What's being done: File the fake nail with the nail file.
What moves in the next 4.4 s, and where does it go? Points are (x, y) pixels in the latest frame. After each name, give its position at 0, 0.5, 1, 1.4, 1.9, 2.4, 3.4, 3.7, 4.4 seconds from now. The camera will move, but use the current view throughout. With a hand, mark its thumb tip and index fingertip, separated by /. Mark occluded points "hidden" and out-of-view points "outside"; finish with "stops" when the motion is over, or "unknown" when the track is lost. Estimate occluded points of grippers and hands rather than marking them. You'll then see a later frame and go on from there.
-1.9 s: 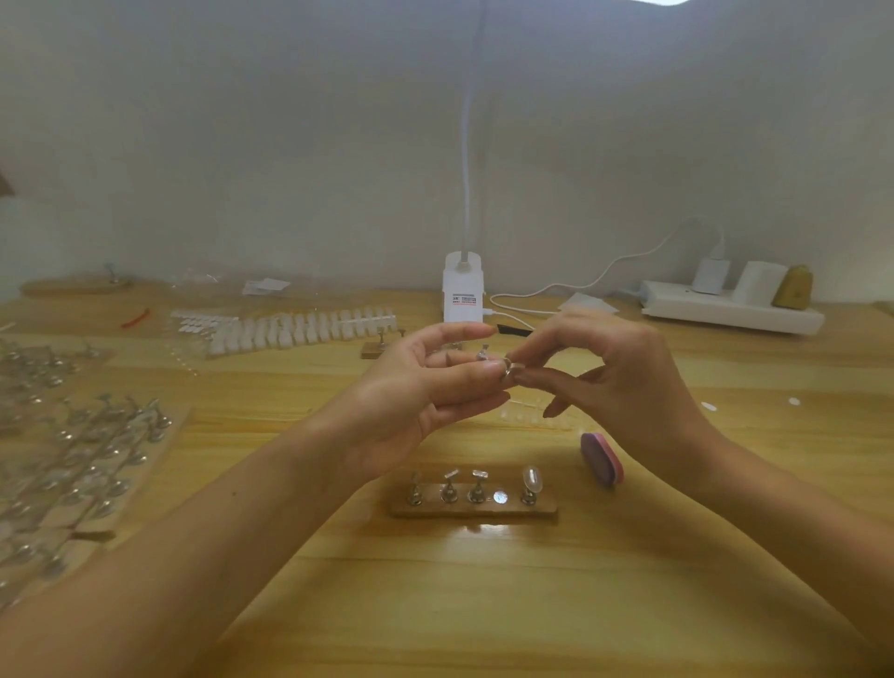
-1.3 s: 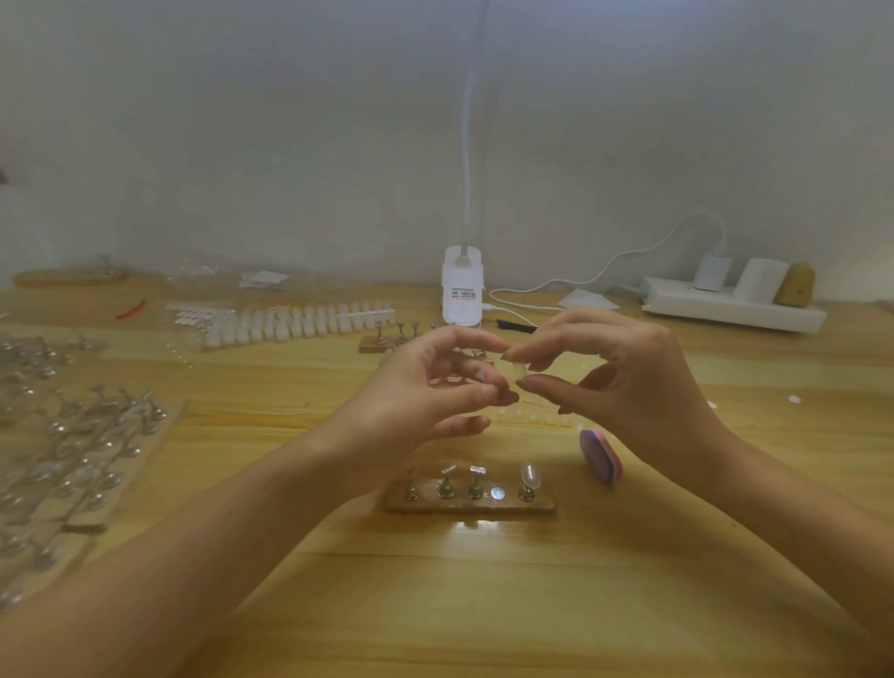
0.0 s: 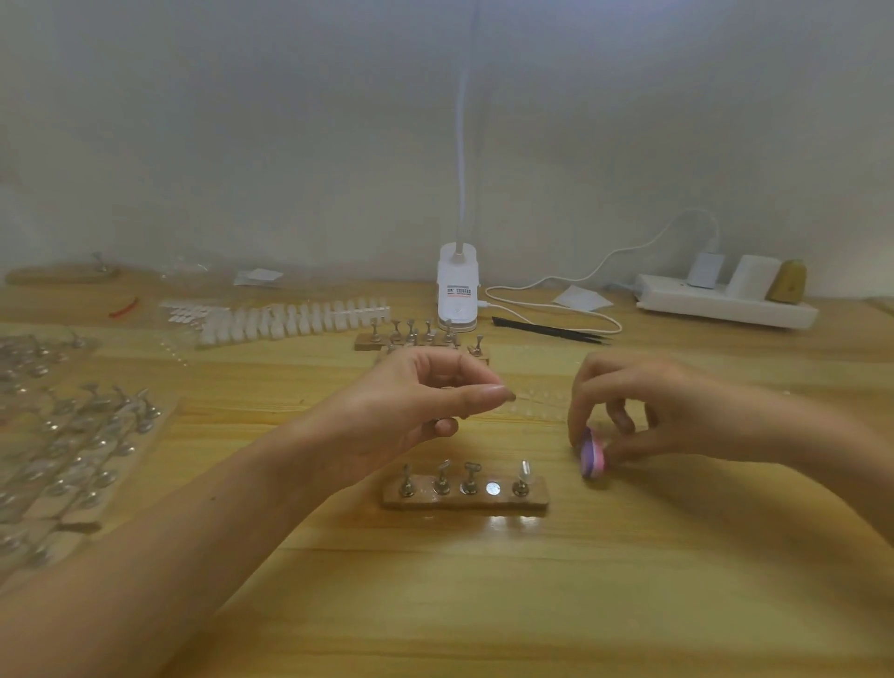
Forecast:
pink and purple nail buffer: (592, 454) (543, 402) (562, 375) (540, 431) (537, 439) (555, 412) (570, 375) (568, 388) (558, 393)
clear fake nail: (513, 396) (520, 385) (518, 380) (534, 400) (530, 408) (530, 388) (530, 373) (533, 376) (535, 385)
metal nail stand: (448, 396) (450, 379) (447, 370) (460, 385) (459, 385) (458, 370) (457, 363) hidden hidden
left hand: (511, 400)/(509, 397) (525, 395)/(516, 395) (527, 387)/(517, 387) (542, 403)/(530, 405) (534, 412)/(522, 416) (543, 393)/(526, 398) (535, 383)/(526, 386) (535, 385)/(526, 388) (541, 395)/(532, 398)
right hand: (589, 465)/(573, 444) (545, 420)/(551, 381) (566, 394)/(577, 362) (548, 432)/(562, 397) (545, 429)/(562, 401) (556, 416)/(578, 389) (571, 399)/(584, 367) (566, 404)/(584, 374) (569, 397)/(587, 368)

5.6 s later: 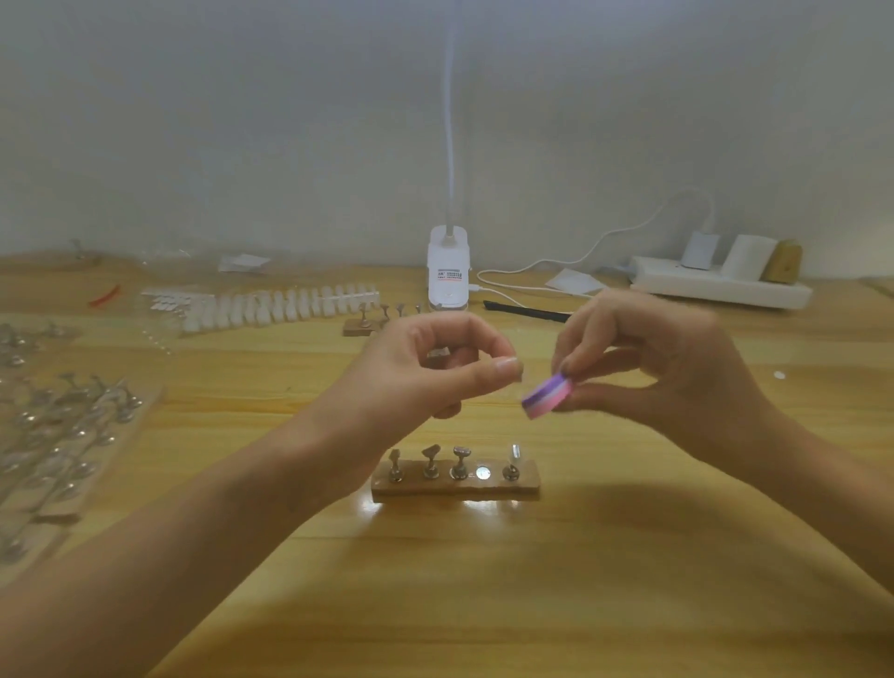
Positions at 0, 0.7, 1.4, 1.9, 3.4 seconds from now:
pink and purple nail buffer: (546, 396) (579, 364) (550, 425) (558, 399) (572, 411)
clear fake nail: (522, 369) (565, 388) (550, 383) (542, 368) (551, 365)
metal nail stand: (439, 355) hidden hidden hidden (474, 417)
left hand: (529, 372)/(519, 376) (563, 392)/(555, 397) (548, 385)/(538, 388) (546, 374)/(530, 380) (556, 368)/(559, 378)
right hand: (553, 396)/(575, 370) (581, 381)/(593, 352) (556, 428)/(573, 393) (563, 405)/(576, 370) (548, 389)/(538, 354)

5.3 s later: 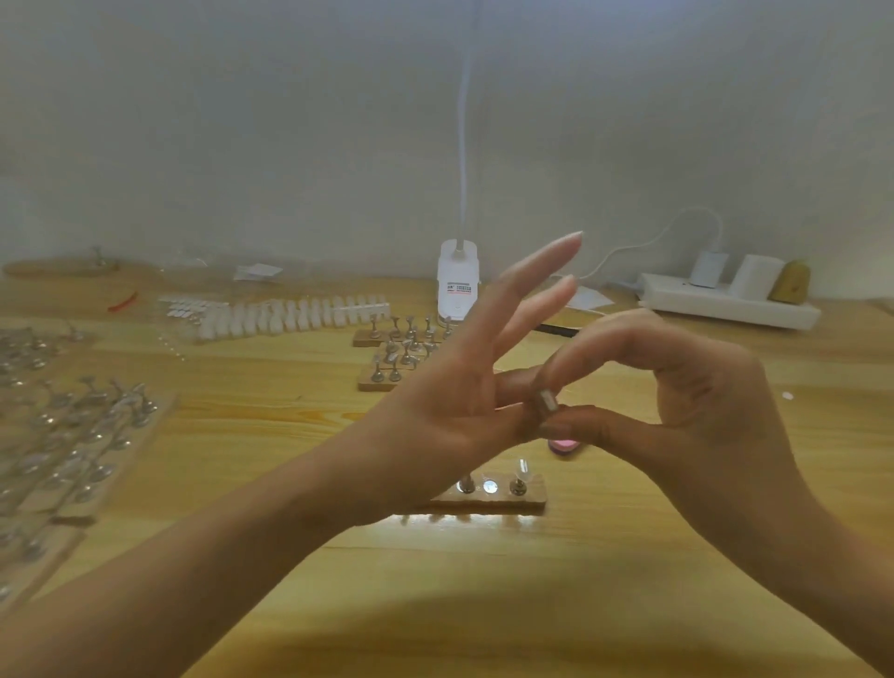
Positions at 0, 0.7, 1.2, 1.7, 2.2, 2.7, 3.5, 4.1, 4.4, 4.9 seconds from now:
clear fake nail: (548, 401) (588, 355) (568, 375) (564, 377) (557, 371) (499, 464) (518, 480) stops
metal nail stand: (539, 405) (575, 363) (557, 382) (557, 384) (548, 384) (495, 479) (514, 497) stops
wooden magnetic base: (465, 498) (465, 498) (465, 498) (465, 498) (465, 498) (472, 495) (492, 503) (483, 504) stops
strip of clear nail tips: hidden hidden hidden hidden hidden (557, 374) (563, 390) (551, 379) (529, 411) (530, 401)
left hand: (579, 404)/(588, 240) (577, 385)/(569, 381) (566, 394)/(562, 390) (570, 397)/(561, 393) (563, 402)/(554, 354) (476, 487)/(492, 408) (505, 509)/(512, 410) (462, 376)/(472, 349) (480, 403)/(467, 392) (483, 413)/(450, 407)
right hand: (538, 426)/(541, 378) (581, 360)/(594, 322) (559, 405)/(564, 365) (559, 405)/(571, 376) (555, 390)/(548, 356) (487, 478)/(492, 453) (557, 399)/(563, 368) (558, 383)/(554, 345) (510, 413)/(498, 380) (519, 400)/(512, 384)

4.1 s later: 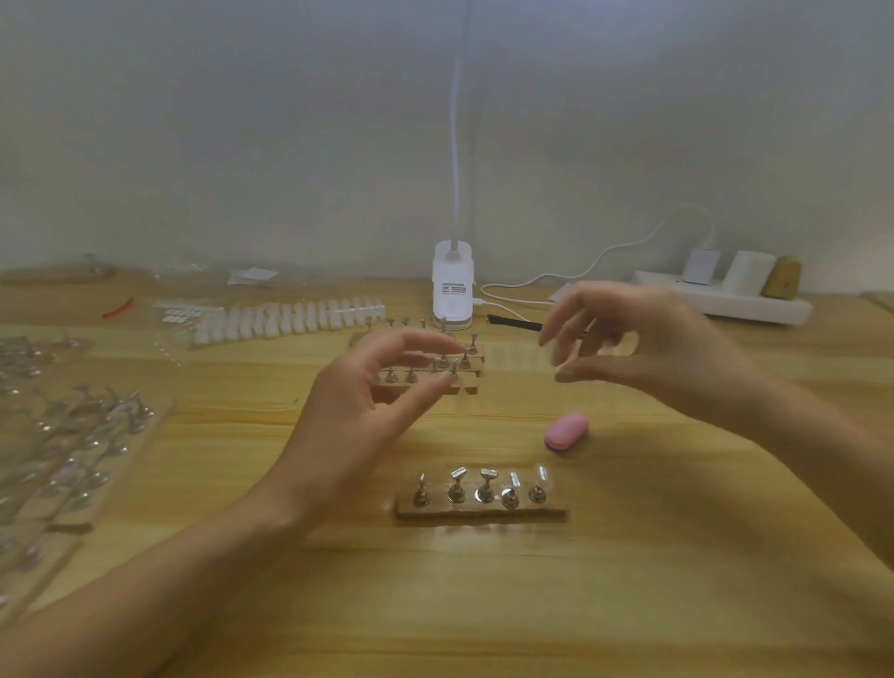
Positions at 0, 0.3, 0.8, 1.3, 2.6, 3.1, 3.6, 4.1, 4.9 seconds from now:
strip of clear nail tips: (545, 377) (523, 410) (524, 400) (499, 420) stops
clear fake nail: hidden hidden (459, 399) (453, 376) hidden hidden (545, 443) (516, 445) (500, 461)
metal nail stand: (485, 489) (485, 489) (485, 489) (485, 489) (485, 489) (488, 477) (493, 481) (489, 478) (485, 466)
left hand: (457, 377)/(467, 349) (476, 403)/(462, 392) (478, 413)/(446, 408) (454, 377)/(458, 365) (477, 486)/(463, 419) (522, 486)/(526, 407) (507, 491)/(507, 412) (508, 474)/(506, 354) (511, 456)/(483, 335)
right hand: (552, 382)/(548, 344) (506, 412)/(493, 380) (515, 399)/(507, 384) (521, 374)/(501, 348) (547, 473)/(548, 457) (544, 482)/(541, 458) (542, 461)/(533, 434) (513, 457)/(518, 422) (494, 480)/(501, 452)

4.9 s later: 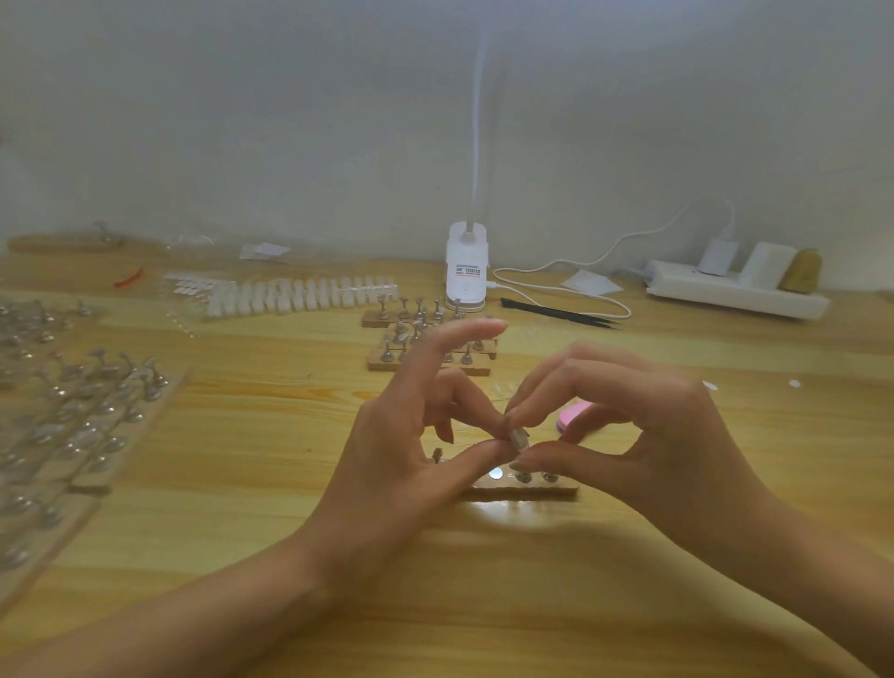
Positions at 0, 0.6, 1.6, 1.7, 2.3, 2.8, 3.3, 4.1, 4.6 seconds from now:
pink and purple nail buffer: (574, 415) (574, 415) (574, 415) (574, 415) (575, 416) (524, 421) (532, 407) (563, 368) (576, 351)
clear fake nail: (520, 439) (522, 429) (531, 407) (518, 406) (479, 384) (502, 399) (507, 395) (521, 407) (510, 402)
metal nail stand: (510, 440) (512, 433) (466, 437) (466, 437) (466, 437) (466, 437) (466, 437) hidden hidden
left hand: (533, 433)/(507, 312) (530, 430)/(512, 324) (468, 401)/(472, 367) (512, 399)/(505, 391) (484, 390)/(467, 400) (508, 409)/(491, 412) (520, 411)/(508, 409) (528, 417)/(515, 417) (521, 414)/(494, 426)
right hand: (514, 456)/(521, 430) (519, 435)/(522, 417) (533, 422)/(530, 391) (526, 418)/(520, 391) (574, 431)/(554, 418) (525, 435)/(507, 394) (523, 389)/(533, 381) (558, 360)/(572, 361) (580, 344)/(584, 335)

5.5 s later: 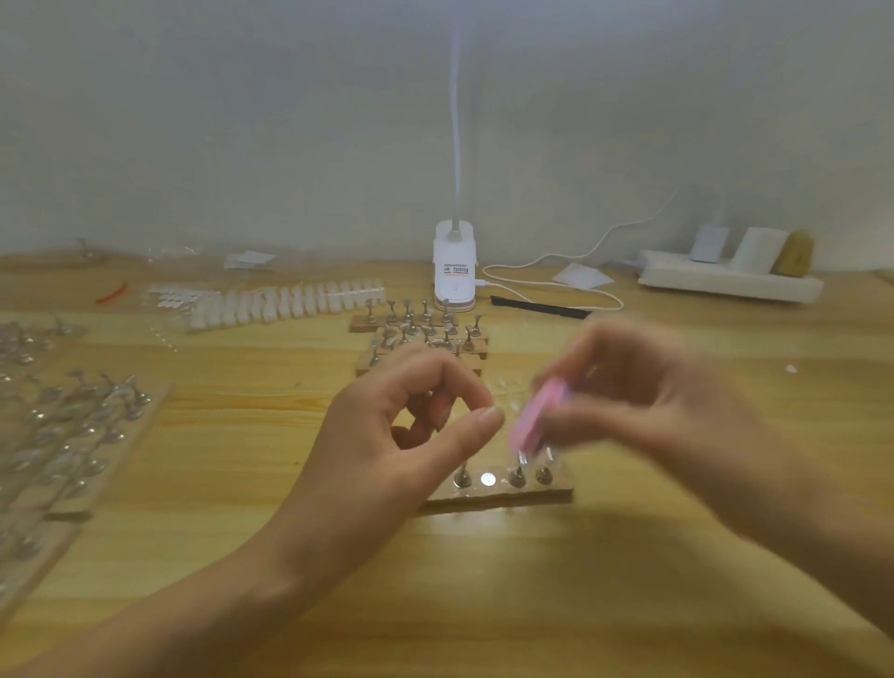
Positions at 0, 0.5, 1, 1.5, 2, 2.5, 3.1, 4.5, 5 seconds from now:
pink and purple nail buffer: (539, 415) (568, 372) (585, 336) (546, 410) (541, 412) (541, 409) hidden (616, 429) hidden
clear fake nail: (503, 414) (509, 421) (508, 444) (489, 430) (491, 427) (495, 434) (477, 423) (463, 414) (464, 414)
left hand: (515, 424)/(496, 430) (520, 433)/(503, 441) (515, 446)/(495, 455) (496, 440)/(473, 454) (494, 438)/(471, 455) (503, 443)/(487, 450) (484, 424)/(469, 450) (480, 413)/(456, 440) (481, 413)/(456, 438)
right hand: (534, 400)/(553, 384) (569, 364)/(579, 354) (584, 332)/(597, 336) (548, 395)/(579, 397) (545, 395)/(577, 395) (554, 386)/(578, 383) (554, 528)/(533, 507) (541, 477)/(534, 477) (540, 468)/(507, 406)

